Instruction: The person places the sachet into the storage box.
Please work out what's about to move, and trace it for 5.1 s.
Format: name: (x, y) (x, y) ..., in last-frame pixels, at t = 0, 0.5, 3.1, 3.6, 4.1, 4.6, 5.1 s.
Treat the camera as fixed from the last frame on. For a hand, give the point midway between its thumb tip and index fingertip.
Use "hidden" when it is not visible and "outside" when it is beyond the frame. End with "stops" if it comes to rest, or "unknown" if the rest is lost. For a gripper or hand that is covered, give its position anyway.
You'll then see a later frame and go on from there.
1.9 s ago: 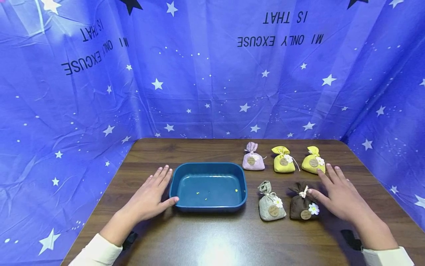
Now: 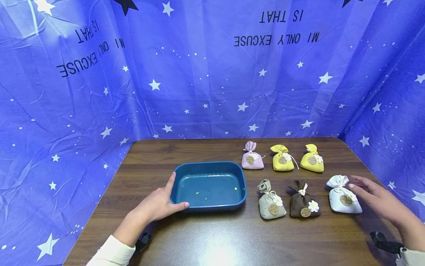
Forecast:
white sachet: (343, 198) (343, 198) hidden (335, 182) (323, 174) (308, 168) (297, 164)

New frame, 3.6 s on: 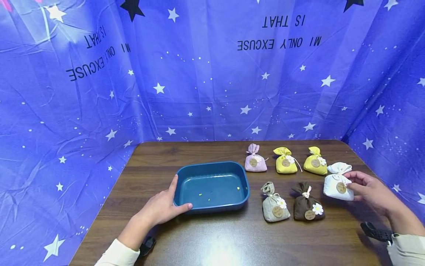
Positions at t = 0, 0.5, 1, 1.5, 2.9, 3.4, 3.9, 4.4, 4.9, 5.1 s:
white sachet: (339, 185) (327, 176) (312, 170) (301, 167) (265, 156) (255, 156) (243, 155) (231, 156) (222, 158) (219, 159)
right hand: (345, 183) (334, 174) (319, 169) (307, 166) (271, 154) (259, 153) (247, 153) (235, 154) (226, 155) (222, 156)

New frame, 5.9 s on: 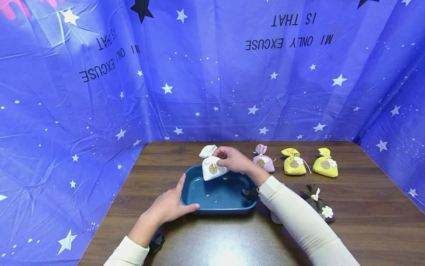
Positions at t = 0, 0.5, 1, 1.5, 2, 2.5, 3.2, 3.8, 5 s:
white sachet: (212, 166) (204, 172) (201, 177) (201, 181) stops
right hand: (215, 162) (207, 167) (204, 173) (203, 176) (206, 172) (216, 165) (238, 159) (264, 159) (314, 176)

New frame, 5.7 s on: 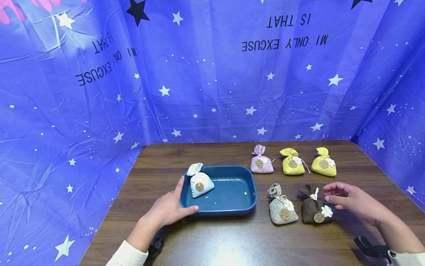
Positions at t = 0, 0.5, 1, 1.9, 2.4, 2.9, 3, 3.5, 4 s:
dark brown sachet: (315, 208) (315, 208) (315, 208) (314, 207) (313, 203) (310, 199) (309, 198) (305, 193) (296, 184)
right hand: (327, 195) (325, 202) (324, 205) (322, 205) (321, 201) (318, 197) (317, 196) (312, 191) (304, 183)

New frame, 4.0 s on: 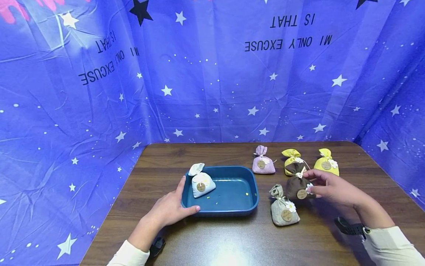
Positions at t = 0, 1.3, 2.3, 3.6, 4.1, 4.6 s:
dark brown sachet: (298, 185) (274, 171) (252, 169) (231, 165) (224, 168) (222, 172)
right hand: (306, 184) (280, 170) (257, 167) (236, 164) (229, 168) (226, 170)

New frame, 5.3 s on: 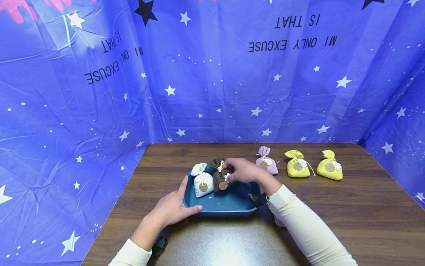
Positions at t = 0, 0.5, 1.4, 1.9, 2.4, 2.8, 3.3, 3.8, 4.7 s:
right hand: (226, 177) (226, 179) (238, 176) (255, 176) (271, 178) (281, 184) (290, 194) (292, 202) (287, 207)

